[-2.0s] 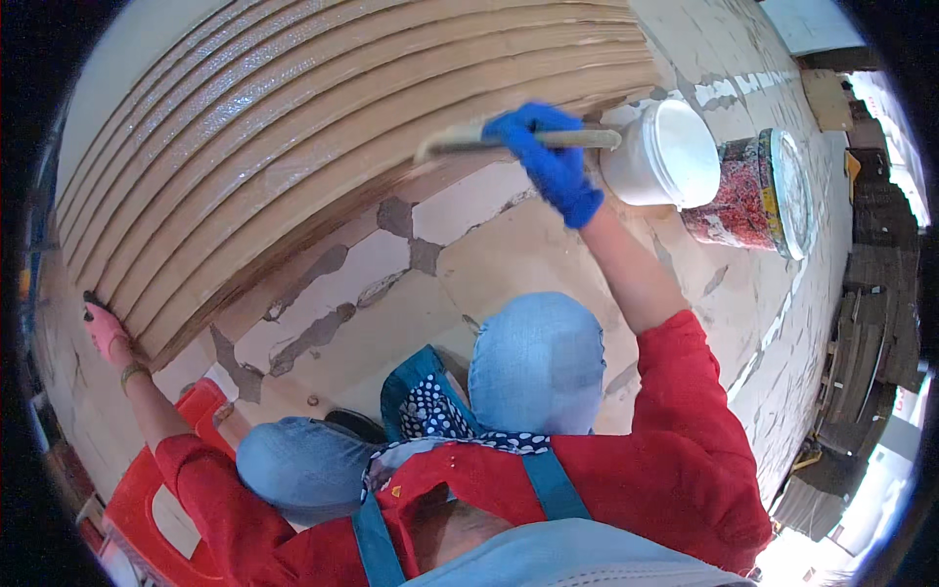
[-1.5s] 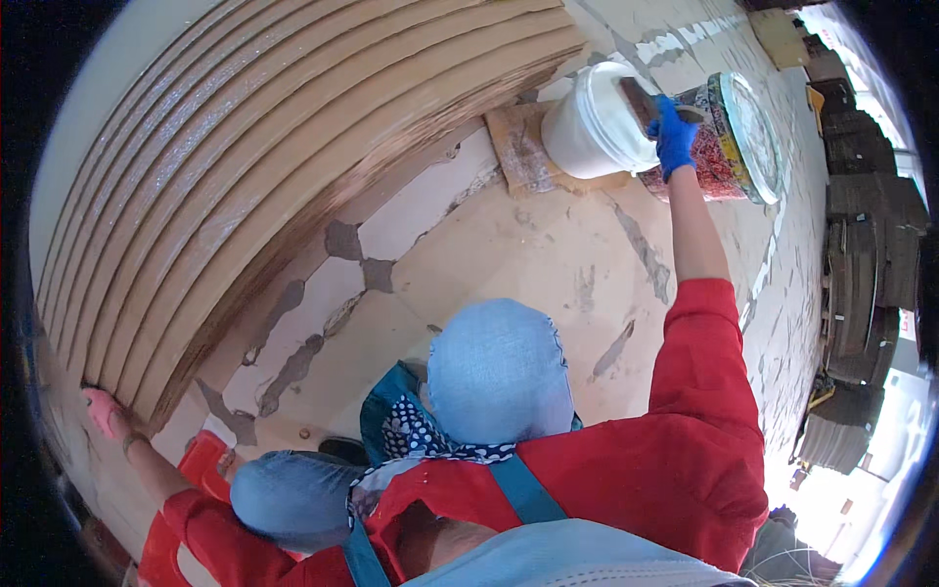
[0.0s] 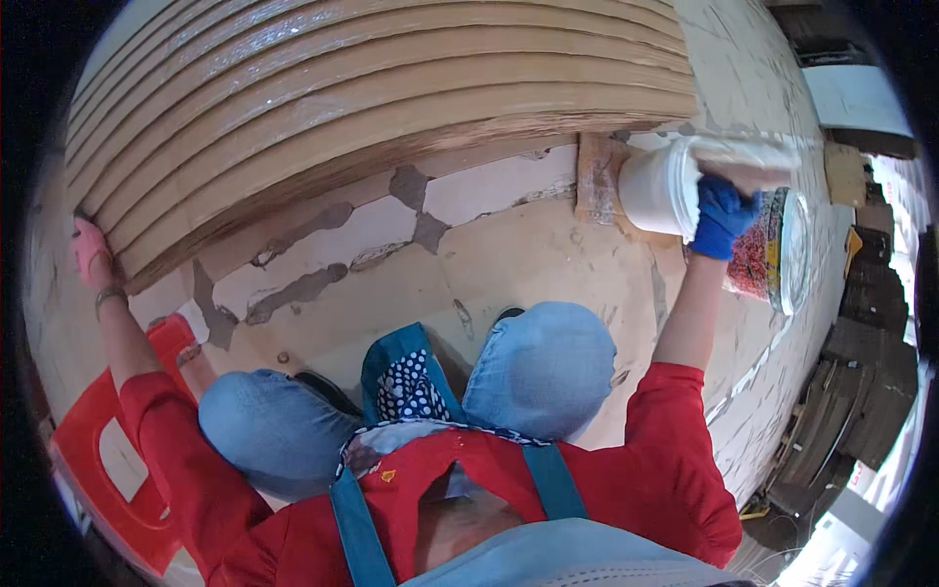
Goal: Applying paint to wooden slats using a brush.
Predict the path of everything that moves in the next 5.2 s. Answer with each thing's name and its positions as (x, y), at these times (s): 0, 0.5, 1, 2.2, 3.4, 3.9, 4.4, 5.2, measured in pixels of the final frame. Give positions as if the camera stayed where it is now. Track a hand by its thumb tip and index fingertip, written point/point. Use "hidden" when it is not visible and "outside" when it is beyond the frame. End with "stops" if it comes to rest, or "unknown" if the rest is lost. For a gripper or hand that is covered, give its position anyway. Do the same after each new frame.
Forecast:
wide wooden-handled paint brush: (738, 173) (466, 119) (336, 177) (255, 249) (460, 79) (572, 30) (557, 65) outside
right hand: (757, 186)/(742, 168) (479, 84)/(476, 94) (336, 142)/(339, 145) (252, 236)/(255, 244) (432, 73)/(435, 72) (573, 8)/(570, 18) (581, 40)/(573, 41) outside

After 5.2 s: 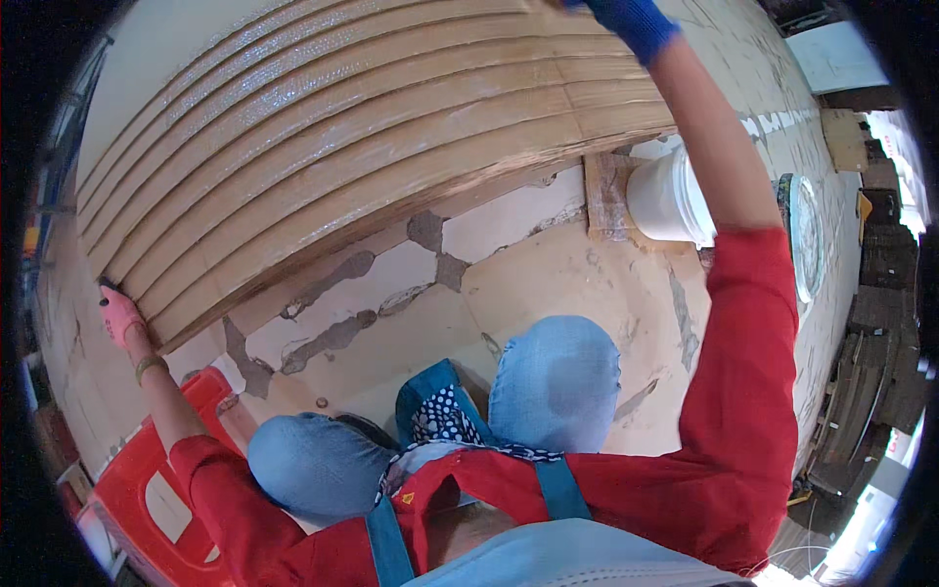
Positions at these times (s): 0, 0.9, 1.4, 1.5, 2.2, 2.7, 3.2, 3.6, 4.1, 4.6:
wide wooden-handled paint brush: (555, 4) (395, 189) (329, 289) (339, 257) (281, 95) (248, 166) (224, 245) (297, 263) (558, 77) (629, 230)
right hand: outside (412, 174)/(414, 175) (330, 273)/(334, 275) (324, 244)/(333, 248) (281, 97)/(288, 100) (172, 59)/(186, 53) (214, 262)/(210, 255) (297, 285)/(285, 265) (570, 67)/(557, 66) (634, 215)/(627, 219)

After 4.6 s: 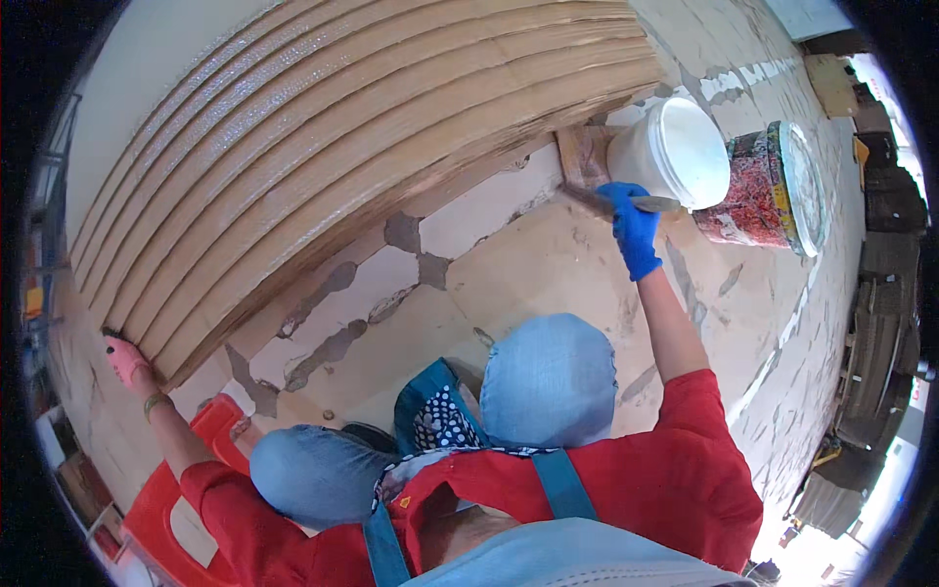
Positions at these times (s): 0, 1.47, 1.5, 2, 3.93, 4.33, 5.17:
fanned stack of brown cardboard sheets: (308, 125) (273, 114) (268, 117) (308, 140) (289, 145) (277, 116) (314, 150)
left hand: (108, 332)/(114, 351) (105, 400)/(88, 392) (110, 398)/(94, 391) (132, 364)/(136, 365) (113, 374)/(123, 365) (106, 388)/(87, 383) (120, 395)/(122, 403)
right hand: (611, 188)/(605, 192) (659, 47)/(612, 52) (654, 45)/(615, 48) (613, 37)/(625, 53) (629, 88)/(631, 100) (651, 70)/(628, 91) (605, 66)/(614, 54)

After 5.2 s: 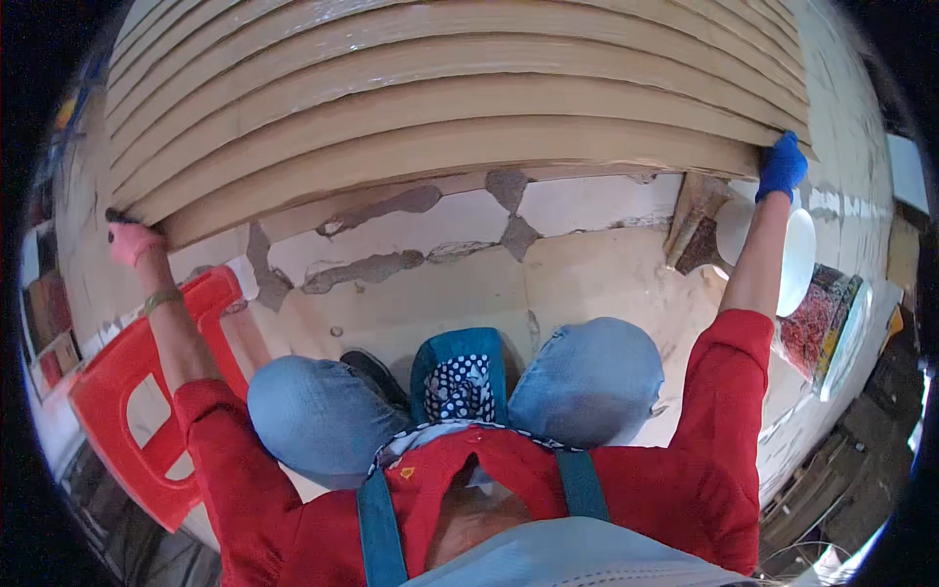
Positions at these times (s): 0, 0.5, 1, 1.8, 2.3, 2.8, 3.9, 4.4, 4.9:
fanned stack of brown cardboard sheets: (455, 51) (492, 51) (475, 55) (460, 26) (450, 41) (478, 55) (457, 51) (469, 8) (458, 25)
left hand: (122, 223)/(120, 232) (135, 203)/(148, 211) (116, 221)/(131, 180) (152, 224)/(140, 220) (145, 210)/(140, 212) (146, 213)/(143, 217) (139, 197)/(143, 208) (117, 207)/(103, 190) (157, 217)/(139, 208)
right hand: (765, 143)/(779, 140) (822, 183)/(813, 185) (772, 190)/(747, 196) (767, 139)/(776, 140) (766, 130)/(768, 140) (767, 127)/(768, 130) (751, 164)/(723, 173) (799, 183)/(755, 171) (779, 138)/(763, 157)

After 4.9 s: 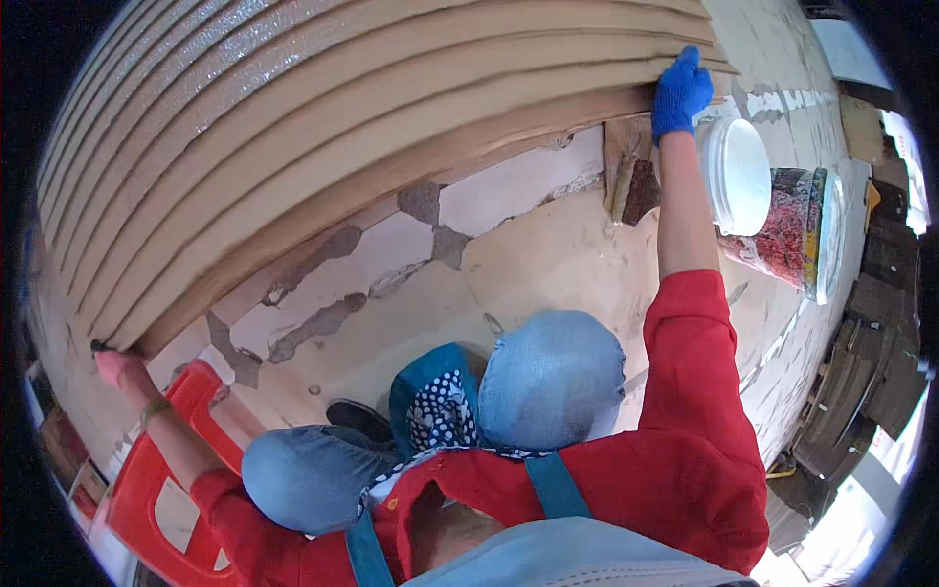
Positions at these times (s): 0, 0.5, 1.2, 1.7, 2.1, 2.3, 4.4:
fanned stack of brown cardboard sheets: (301, 66) (275, 81) (306, 83) (284, 67) (302, 69) (316, 65) (316, 60)
left hand: (120, 344)/(102, 342) (94, 353)/(91, 350) (93, 337)/(105, 336) (70, 298)/(79, 308) (77, 294)/(80, 308) (72, 296)/(82, 294) (105, 347)/(106, 330)
right hand: (689, 50)/(677, 75) (673, 42)/(666, 49) (653, 66)/(674, 42) (709, 5)/(696, 10) (709, 20)/(709, 24) (724, 27)/(721, 24) (742, 99)/(743, 104)

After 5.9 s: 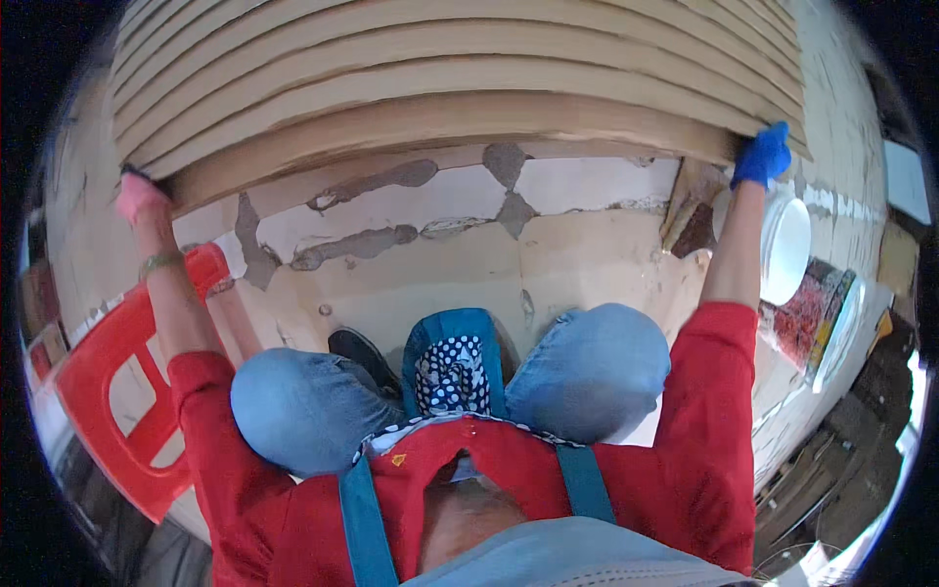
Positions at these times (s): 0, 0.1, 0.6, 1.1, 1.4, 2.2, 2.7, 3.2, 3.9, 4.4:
wide wooden-handled paint brush: (694, 230) (694, 230) (694, 230) (694, 230) (694, 230) (694, 230) (733, 247) (791, 255) (805, 279) (805, 273)
fanned stack of brown cardboard sheets: (455, 37) (450, 43) (416, 44) (501, 9) outside (662, 44) stops
left hand: (118, 188)/(118, 194) (140, 165)/(140, 175) (152, 173)/(150, 180) (123, 153)/(141, 138) (125, 161)/(135, 162) (127, 162)/(138, 150) (127, 163)/(136, 176) (138, 167)/(138, 175) (134, 173)/(138, 173) (130, 183)/(131, 175)
right hand: (762, 118)/(755, 127) (770, 127)/(766, 135) (765, 132)/(773, 137) (787, 118)/(790, 130) (799, 126)/(792, 139) (715, 257)/(712, 253) (741, 256)/(745, 249) (798, 250)/(793, 250) (816, 289)/(808, 278) (791, 269)/(798, 265)

